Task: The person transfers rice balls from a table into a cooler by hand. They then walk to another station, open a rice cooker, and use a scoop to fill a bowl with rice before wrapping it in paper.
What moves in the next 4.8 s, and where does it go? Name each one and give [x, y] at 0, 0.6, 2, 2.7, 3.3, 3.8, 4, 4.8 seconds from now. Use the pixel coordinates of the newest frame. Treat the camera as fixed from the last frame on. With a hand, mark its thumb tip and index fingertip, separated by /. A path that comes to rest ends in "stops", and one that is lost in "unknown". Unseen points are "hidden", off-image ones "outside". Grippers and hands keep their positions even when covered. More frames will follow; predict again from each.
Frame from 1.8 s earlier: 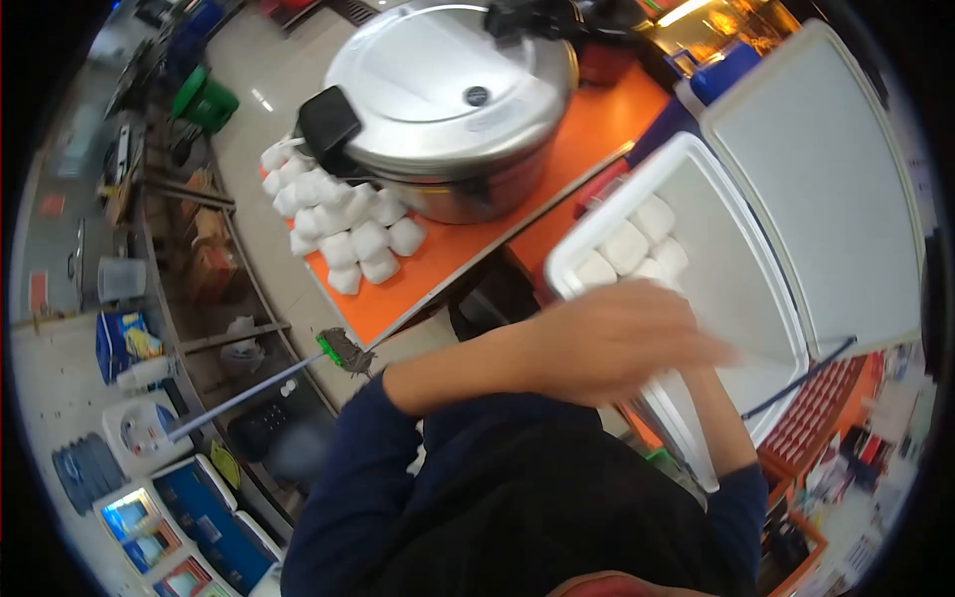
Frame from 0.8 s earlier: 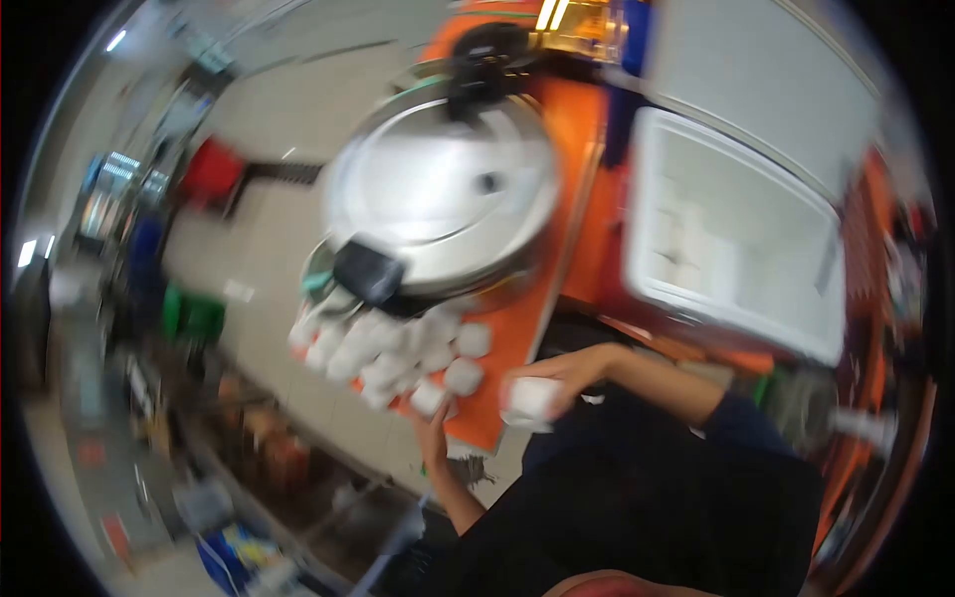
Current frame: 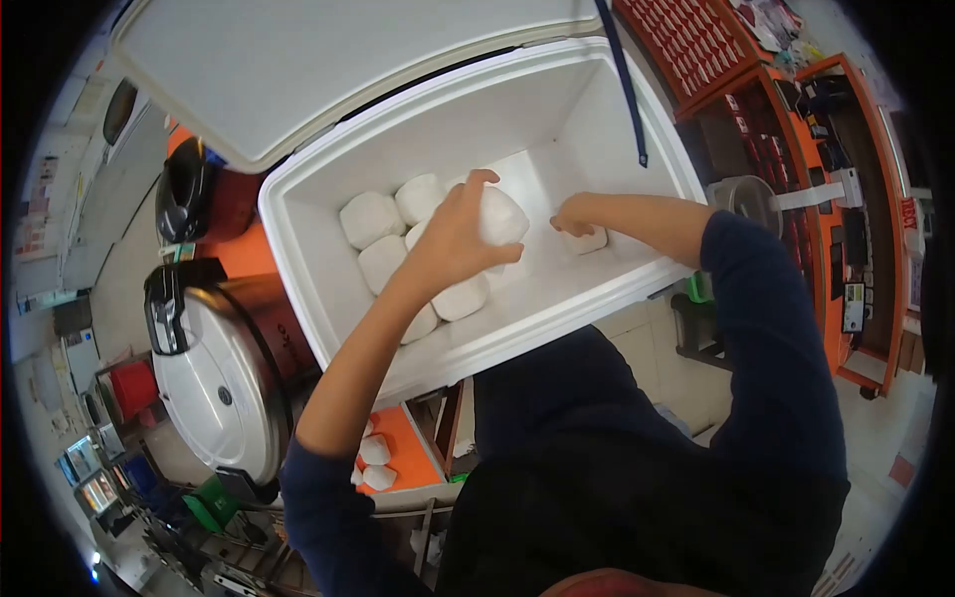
paper-wrapped rice ball: [497, 218] [567, 192] hidden [566, 196] stops
paper-wrapped rice ball: hidden hidden [399, 474] [538, 159] [550, 156] stops
paper-wrapped rice ball: hidden hidden [400, 479] [453, 357] [550, 245] stops
left hand: [515, 250]/[492, 182] [557, 180]/[545, 162] [417, 477]/[393, 468] [474, 420]/[469, 302] [561, 263]/[541, 218] [429, 566]/[443, 529] [381, 469]/[363, 461] [346, 511]/[324, 490]
right hand: [594, 231]/[565, 230] [557, 166]/[551, 161] [410, 483]/[398, 476] [547, 177]/[508, 172] [557, 171]/[556, 171] [541, 238]/[522, 230] [387, 356]/[386, 348] [420, 525]/[389, 515]

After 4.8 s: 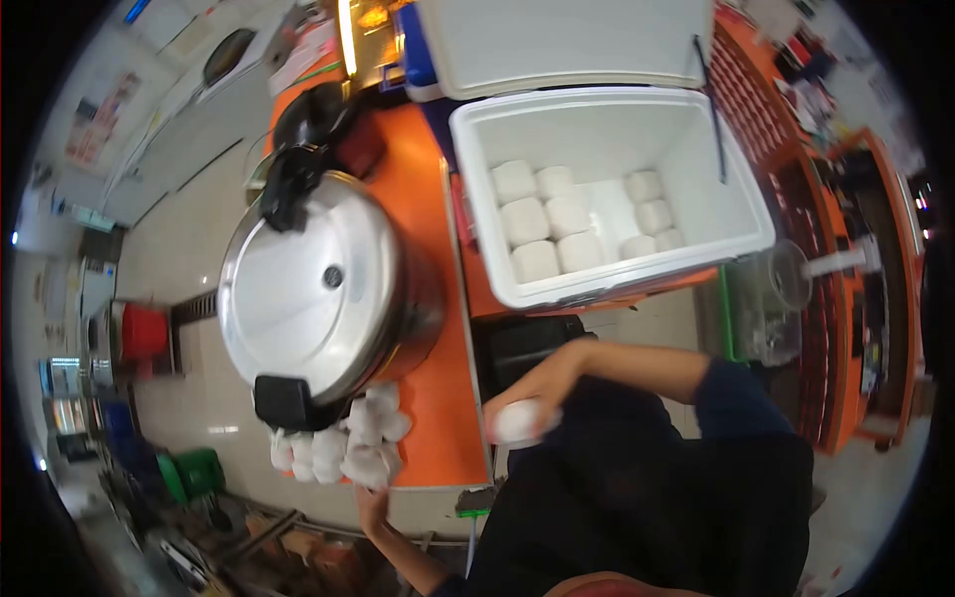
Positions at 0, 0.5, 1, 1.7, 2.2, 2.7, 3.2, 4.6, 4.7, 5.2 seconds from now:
paper-wrapped rice ball: [519, 422] [626, 225] stops
paper-wrapped rice ball: [370, 464] [577, 233] [617, 189] stops
paper-wrapped rice ball: hidden hidden hidden hidden hidden [391, 428] [441, 378] [609, 260] stops
paper-wrapped rice ball: hidden hidden hidden hidden hidden [351, 420] [419, 462] [630, 170] [636, 164] [602, 218]
left hand: [386, 483]/[362, 458] [619, 292]/[556, 183] [611, 208]/[604, 168] [628, 188]/[606, 204] [488, 504]/[571, 481] [370, 429]/[346, 403] [427, 480]/[418, 451] [638, 200]/[607, 133] [647, 196]/[625, 136] [436, 412]/[429, 402]
right hand: [543, 447]/[497, 444] [623, 227]/[601, 209] [693, 194]/[666, 191] [718, 207]/[705, 199] [708, 330]/[685, 350] [382, 416]/[364, 390] [445, 396]/[427, 388] [615, 169]/[598, 192] [637, 151]/[598, 166] [597, 231]/[592, 222]

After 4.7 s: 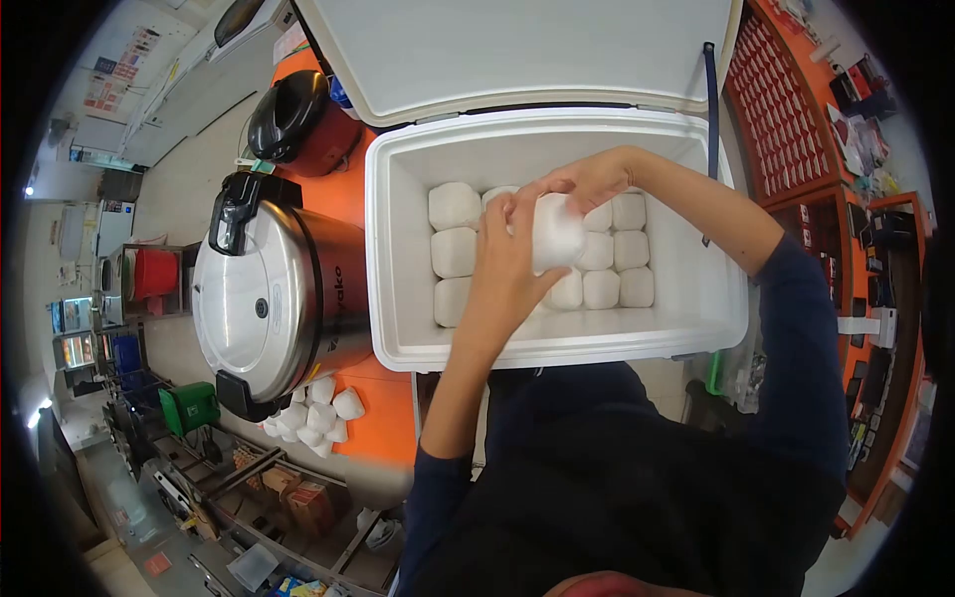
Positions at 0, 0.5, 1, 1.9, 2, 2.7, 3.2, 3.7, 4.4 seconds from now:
paper-wrapped rice ball: [555, 231] [570, 240] [565, 245] [555, 255] stops
paper-wrapped rice ball: [348, 403] [348, 403] [350, 403] [555, 199] [547, 213] [553, 214] stops
paper-wrapped rice ball: hidden hidden hidden [335, 416] [345, 403] [355, 394] [371, 398] [495, 345] [645, 267]
left hand: [562, 273]/[542, 197] [340, 428]/[337, 417] [364, 399]/[339, 393] [360, 391]/[341, 383] [359, 403]/[346, 396] [376, 402]/[346, 385] [387, 407]/[362, 385] [551, 364]/[478, 362] [353, 456]/[339, 448]
right hand: [560, 215]/[522, 217] [562, 252]/[561, 239] [568, 242]/[557, 224] [555, 219]/[561, 183] [549, 223]/[543, 191] [546, 228]/[544, 204] [554, 277]/[547, 273] [516, 399]/[447, 266] [658, 299]/[644, 256]

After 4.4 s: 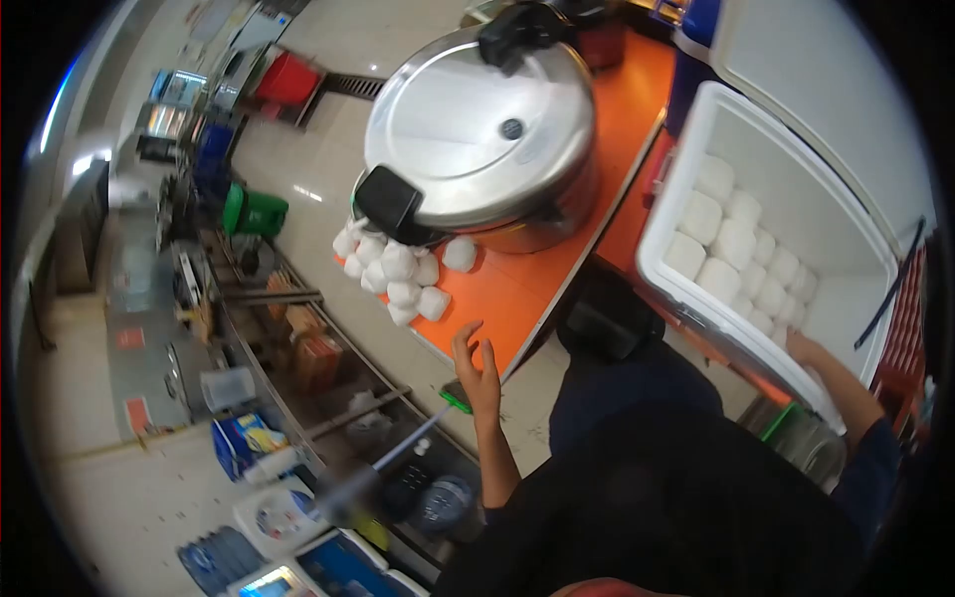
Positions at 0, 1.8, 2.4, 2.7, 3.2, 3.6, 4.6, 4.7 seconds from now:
paper-wrapped rice ball: hidden hidden [399, 291] [408, 284] [806, 290] [806, 277] stops
paper-wrapped rice ball: hidden hidden [433, 304] [433, 304] [433, 304] [433, 304] [507, 322] [525, 327]
left hand: [484, 343]/[471, 326] [460, 367]/[430, 351] [417, 292]/[380, 292] [427, 285]/[395, 277] [798, 314]/[771, 293] [547, 336]/[504, 319] [522, 336]/[497, 304] [536, 350]/[513, 306]
right hand: [777, 370]/[784, 328] [790, 319]/[782, 296] [788, 320]/[792, 285] [782, 262]/[786, 242] [790, 326]/[808, 240] [807, 300]/[800, 286] [589, 335]/[584, 300] [546, 349]/[549, 301]

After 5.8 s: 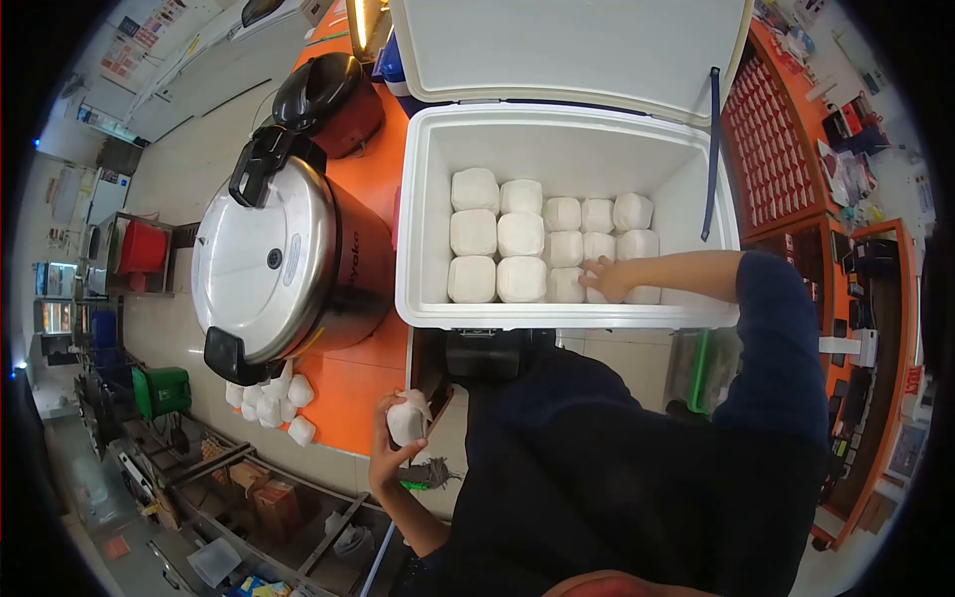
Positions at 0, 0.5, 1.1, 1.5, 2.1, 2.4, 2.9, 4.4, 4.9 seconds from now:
paper-wrapped rice ball: [407, 419] [595, 194] [609, 240] hidden hidden hidden [599, 252] stops
paper-wrapped rice ball: [301, 430] [301, 430] [301, 430] [301, 428] [380, 395] [581, 272] [598, 215] stops
paper-wrapped rice ball: [300, 391] [300, 391] [300, 391] [300, 391] [300, 391] [299, 390] [350, 402] [567, 273] hidden
left hand: [424, 439]/[396, 396] [593, 256]/[587, 185] [327, 429]/[317, 424] [319, 419]/[289, 417] [327, 397]/[305, 379] [320, 379]/[290, 382] [363, 399]/[336, 399] [357, 399]/[327, 392] [309, 401]/[290, 404]
right hand: [609, 296]/[580, 279] [620, 221]/[569, 193] [621, 255]/[587, 230] [578, 222]/[555, 210] [386, 430]/[373, 359] [569, 313]/[582, 213] [605, 221]/[585, 219] [564, 268]/[556, 253] [585, 273]/[574, 265]

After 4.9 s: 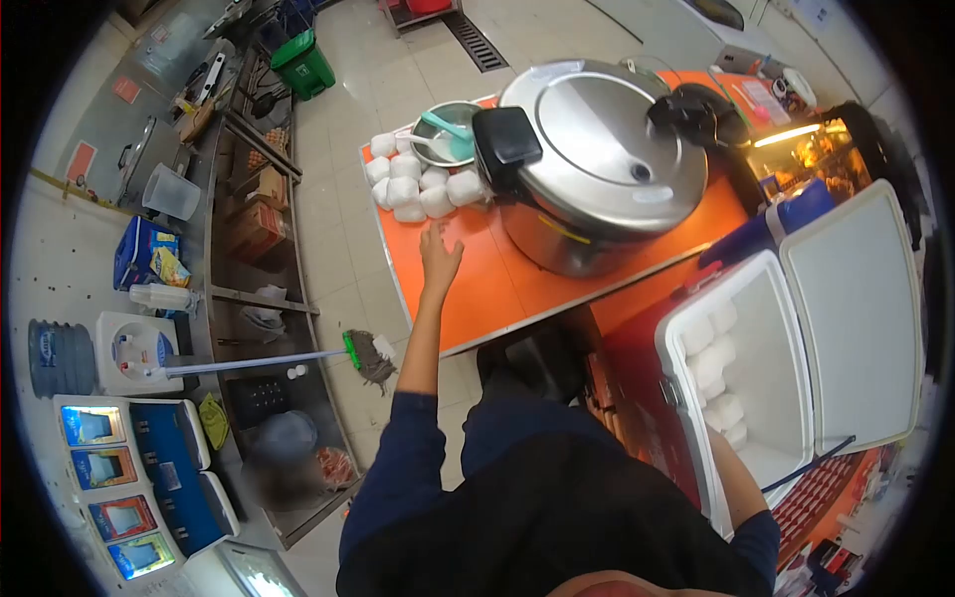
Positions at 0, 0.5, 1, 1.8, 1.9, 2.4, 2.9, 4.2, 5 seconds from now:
paper-wrapped rice ball: [466, 188] [469, 198] [760, 397] [705, 400] [707, 405] [727, 407] [781, 413] hidden hidden
paper-wrapped rice ball: hidden hidden hidden hidden [407, 184] [406, 189] [706, 352] [729, 383] hidden
paper-wrapped rice ball: hidden hidden hidden hidden [439, 201] [439, 201] [439, 201] [439, 201] [489, 294]
left hand: [461, 241]/[446, 220] [483, 219]/[473, 183] [737, 437]/[796, 388] [454, 288]/[452, 275] [448, 259]/[447, 250] [411, 209]/[409, 177] [669, 347]/[689, 360] [481, 270]/[474, 246] [481, 310]/[494, 277]
right hand: [675, 426]/[676, 414] [748, 433]/[760, 409] [754, 409]/[776, 360] [690, 396]/[696, 378] [692, 399]/[703, 385] [726, 410]/[728, 400] [692, 414]/[756, 340] [718, 391]/[712, 376] [534, 310]/[548, 285]

